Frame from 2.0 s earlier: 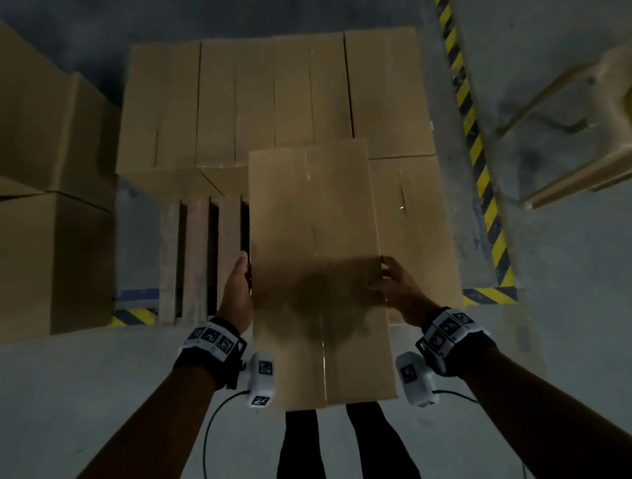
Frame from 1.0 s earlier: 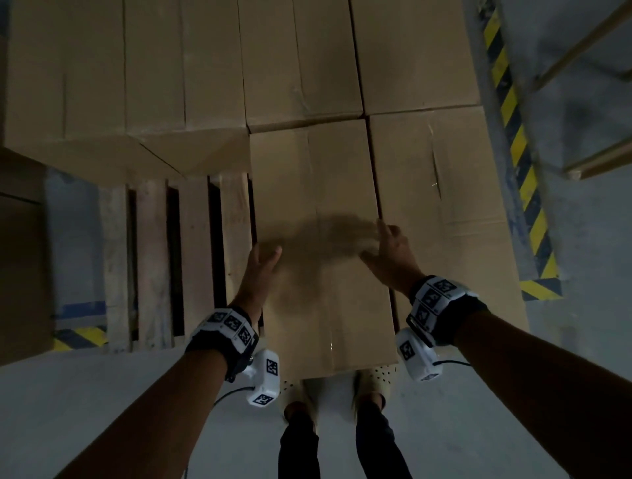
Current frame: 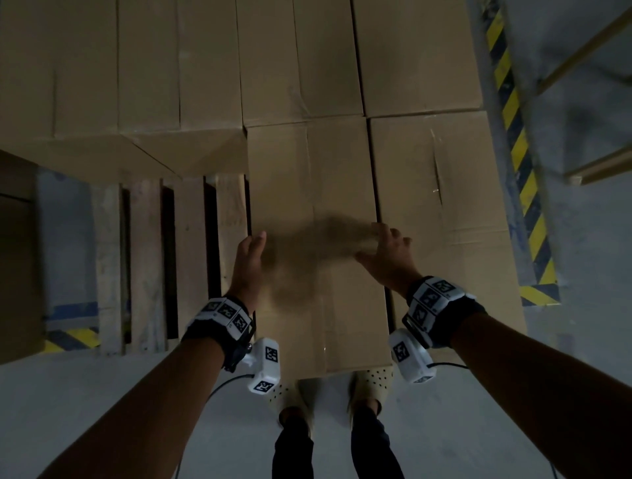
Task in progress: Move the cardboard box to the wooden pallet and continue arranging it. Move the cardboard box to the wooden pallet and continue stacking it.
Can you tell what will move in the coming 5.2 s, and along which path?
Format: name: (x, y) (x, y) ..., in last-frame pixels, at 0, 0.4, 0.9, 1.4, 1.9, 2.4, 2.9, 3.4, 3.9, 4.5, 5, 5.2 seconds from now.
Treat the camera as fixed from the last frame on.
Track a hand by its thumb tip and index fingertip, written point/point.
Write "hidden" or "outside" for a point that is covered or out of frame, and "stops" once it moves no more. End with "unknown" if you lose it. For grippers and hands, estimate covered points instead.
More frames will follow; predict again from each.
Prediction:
left hand: (259, 235)/(255, 234) (261, 241)/(259, 242) (286, 207)/(257, 184) unknown
right hand: (354, 254)/(373, 228) (355, 282)/(376, 241) (369, 244)/(405, 184) unknown

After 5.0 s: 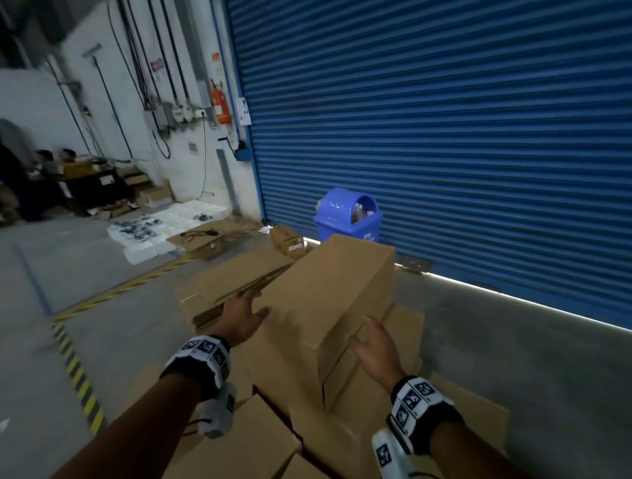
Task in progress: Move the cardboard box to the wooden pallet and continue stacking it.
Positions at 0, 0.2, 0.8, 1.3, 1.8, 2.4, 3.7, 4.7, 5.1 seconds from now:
brown cardboard box: (321, 311) (322, 307) (332, 318) (328, 339) (325, 358) (301, 430) hidden hidden hidden
left hand: (270, 307)/(259, 296) (267, 299)/(259, 291) (278, 337)/(275, 346) (266, 324)/(270, 328) (272, 381)/(270, 363) (224, 421)/(219, 422) unknown
right hand: (347, 336)/(363, 316) (338, 327)/(356, 315) (338, 307)/(351, 288) (310, 359)/(307, 355) (346, 359)/(377, 343) outside/(337, 436) unknown

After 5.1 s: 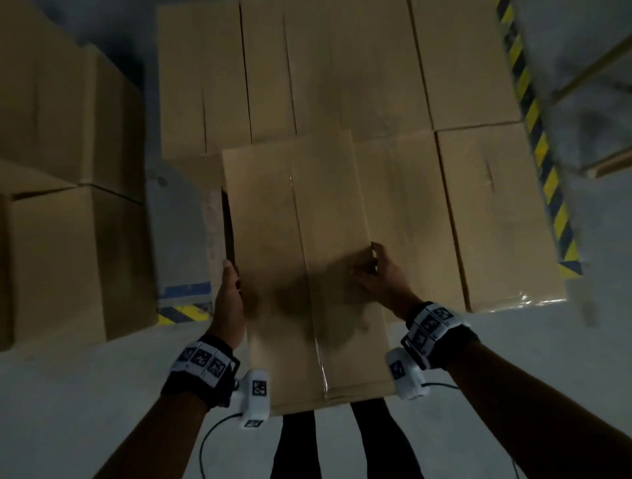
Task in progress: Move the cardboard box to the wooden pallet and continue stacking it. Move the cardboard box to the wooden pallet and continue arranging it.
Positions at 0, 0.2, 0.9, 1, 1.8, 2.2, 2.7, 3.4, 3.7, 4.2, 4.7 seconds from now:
brown cardboard box: (304, 272) (308, 263) (310, 234) (311, 235) stops
left hand: (231, 259)/(251, 264) (244, 260)/(257, 254) (262, 231)/(276, 229) (262, 226)/(274, 229) (271, 220)/(261, 218) (205, 203)/(190, 155) unknown
right hand: (351, 271)/(368, 243) (349, 260)/(361, 242) (346, 246)/(351, 235) (345, 247)/(351, 235) (335, 250)/(354, 218) (298, 236)/(361, 165) unknown

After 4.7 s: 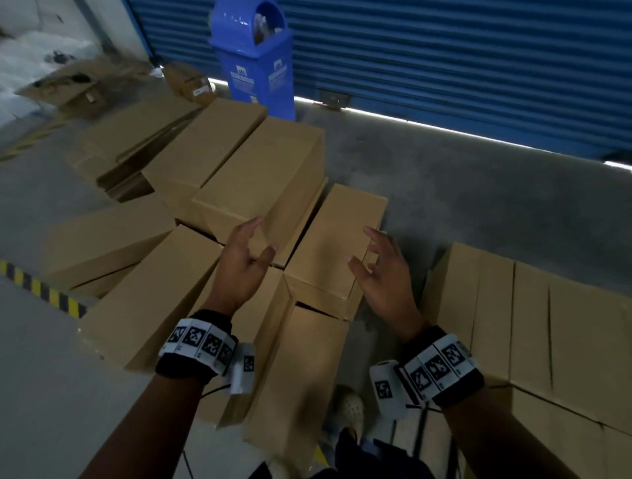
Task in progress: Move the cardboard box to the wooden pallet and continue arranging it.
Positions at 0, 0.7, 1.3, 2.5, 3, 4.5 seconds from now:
brown cardboard box: (336, 247) (336, 247) (338, 249) (384, 273) (385, 258) outside
left hand: (271, 246)/(262, 219) (304, 209)/(299, 206) (317, 240)/(311, 238) (373, 237)/(360, 243) (364, 240)/(346, 231) unknown
right hand: (349, 258)/(364, 230) (362, 232)/(364, 227) (360, 259)/(359, 252) (413, 254)/(417, 260) (413, 257)/(427, 261) unknown

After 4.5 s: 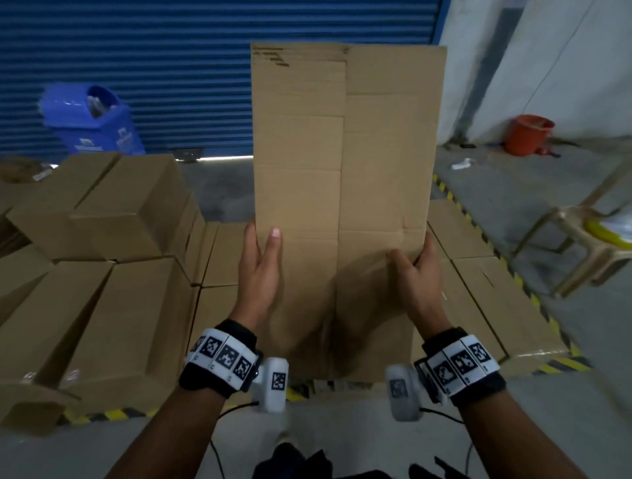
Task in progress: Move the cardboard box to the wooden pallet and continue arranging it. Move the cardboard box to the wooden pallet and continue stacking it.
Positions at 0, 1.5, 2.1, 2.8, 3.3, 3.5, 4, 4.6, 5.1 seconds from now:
brown cardboard box: (341, 212) (339, 306) (334, 323) (335, 323) (335, 320) (334, 319) (332, 319) (333, 319) (338, 323)
left hand: (275, 230)/(264, 214) (301, 280)/(307, 291) (302, 306)/(313, 311) (304, 304)/(313, 309) (320, 334)/(305, 333) (343, 368)/(329, 343) (339, 383)/(328, 351) (347, 366)/(334, 343) (345, 254)/(332, 242)
right hand: (390, 249)/(411, 226) (370, 300)/(373, 291) (358, 315)/(361, 312) (356, 319)/(358, 311) (361, 350)/(360, 329) (377, 375)/(367, 343) (382, 374)/(368, 345) (375, 370)/(369, 341) (363, 264)/(376, 248)

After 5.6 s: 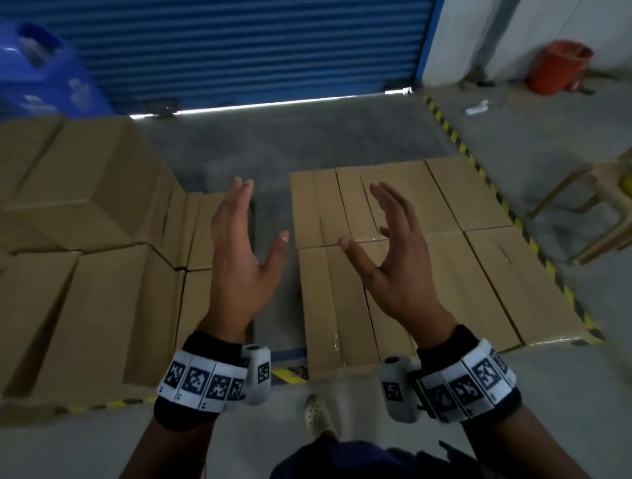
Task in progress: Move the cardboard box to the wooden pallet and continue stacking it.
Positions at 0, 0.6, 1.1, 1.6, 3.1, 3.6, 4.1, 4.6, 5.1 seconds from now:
brown cardboard box: (104, 321) (104, 321) (104, 321) (104, 321) (142, 314) (160, 323) (132, 301) (45, 278) (169, 337)
left hand: (283, 230)/(248, 188) outside outside outside (105, 309)/(116, 308) (113, 301)/(120, 306) (55, 286)/(54, 280) outside outside/(18, 295)
right hand: (347, 236)/(376, 188) outside/(220, 425) outside outside/(1, 348) (158, 298)/(163, 307) (156, 290)/(183, 301) (123, 293)/(154, 287) outside/(28, 301) (63, 476)/(191, 473)

